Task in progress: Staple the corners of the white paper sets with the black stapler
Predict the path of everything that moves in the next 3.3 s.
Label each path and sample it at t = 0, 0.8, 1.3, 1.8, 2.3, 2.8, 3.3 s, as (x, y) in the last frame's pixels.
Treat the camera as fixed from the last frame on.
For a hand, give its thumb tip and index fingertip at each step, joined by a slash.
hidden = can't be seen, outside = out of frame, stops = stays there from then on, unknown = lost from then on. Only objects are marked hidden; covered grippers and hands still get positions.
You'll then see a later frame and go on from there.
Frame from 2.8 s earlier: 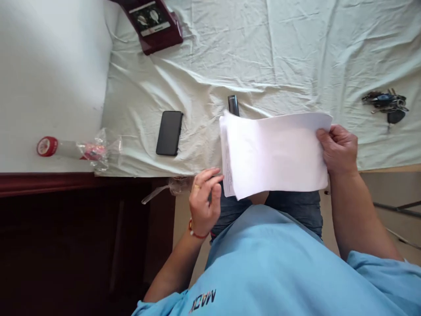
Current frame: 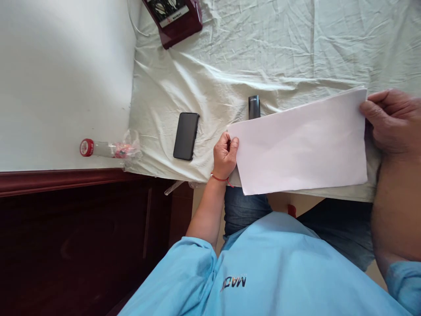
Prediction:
stack of white paper sheets: (301, 146) (305, 142) (304, 141) (303, 140) (301, 143) (302, 143) (319, 128)
left hand: (240, 137)/(233, 147) (240, 136)/(232, 147) (241, 138)/(232, 151) (237, 136)/(231, 152) (235, 135)/(232, 150) (239, 137)/(231, 152) (245, 141)/(234, 129)
right hand: (363, 102)/(357, 105) (365, 108)/(360, 106) (361, 107)/(351, 103) (361, 106)/(350, 104) (356, 111)/(346, 109) (358, 110)/(348, 107) (393, 95)/(381, 88)

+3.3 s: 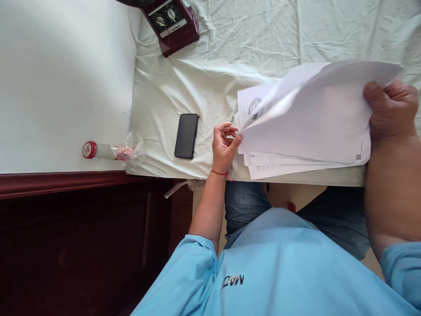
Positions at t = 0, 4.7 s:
stack of white paper sheets: (309, 120) (287, 137)
left hand: (243, 135)/(231, 127) (240, 145)/(232, 161)
right hand: (369, 87)/(360, 83) (371, 113)/(386, 87)

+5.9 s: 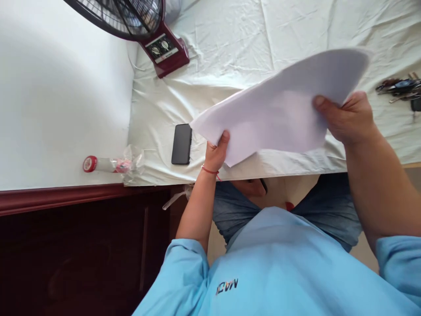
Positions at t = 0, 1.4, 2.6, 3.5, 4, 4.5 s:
stack of white paper sheets: (280, 114) (284, 156) (296, 151) (291, 151) (292, 148) (295, 148)
left hand: (227, 133)/(229, 128) (233, 142)/(236, 139) (235, 137)/(236, 140) (236, 142)/(232, 144) (238, 134)/(235, 139) (236, 133)/(236, 132)
right hand: (317, 102)/(313, 106) (314, 128)/(315, 135) (323, 120)/(322, 122) (323, 123)/(317, 126) (323, 120)/(319, 129) (326, 118)/(335, 127)

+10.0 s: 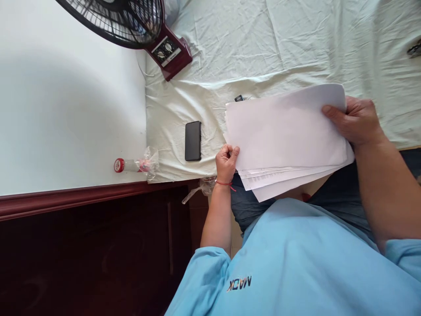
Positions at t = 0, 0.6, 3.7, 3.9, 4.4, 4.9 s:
stack of white paper sheets: (287, 138) (288, 138) (288, 125) (292, 109) (281, 106) (288, 98)
left hand: (239, 146)/(233, 156) (238, 145)/(232, 152) (231, 136)/(231, 125) (231, 132)/(232, 126) (214, 128)/(221, 120) (224, 119)/(232, 127)

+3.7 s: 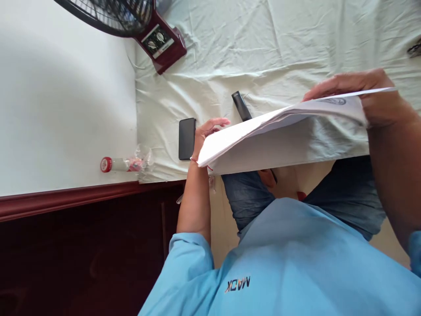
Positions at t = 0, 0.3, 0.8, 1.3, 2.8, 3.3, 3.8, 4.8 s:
stack of white paper sheets: (289, 121) (294, 105) (282, 101) (290, 92) (307, 130) (307, 127) (310, 130) (317, 135)
black stapler: (241, 106) (241, 106) (241, 106) (241, 106) (241, 106) (241, 106) (241, 103) (241, 91)
left hand: (228, 133)/(228, 121) (229, 128)/(228, 123) (210, 124)/(217, 116) (221, 114)/(229, 124) (239, 121)/(243, 119) (238, 123)/(242, 122) (244, 118)/(244, 110) (235, 117)/(229, 107)
right hand: (321, 107)/(308, 100) (313, 105)/(316, 95) (332, 84)/(331, 73) (355, 59)/(344, 62) (337, 89)/(336, 97) (347, 88)/(341, 93) unknown

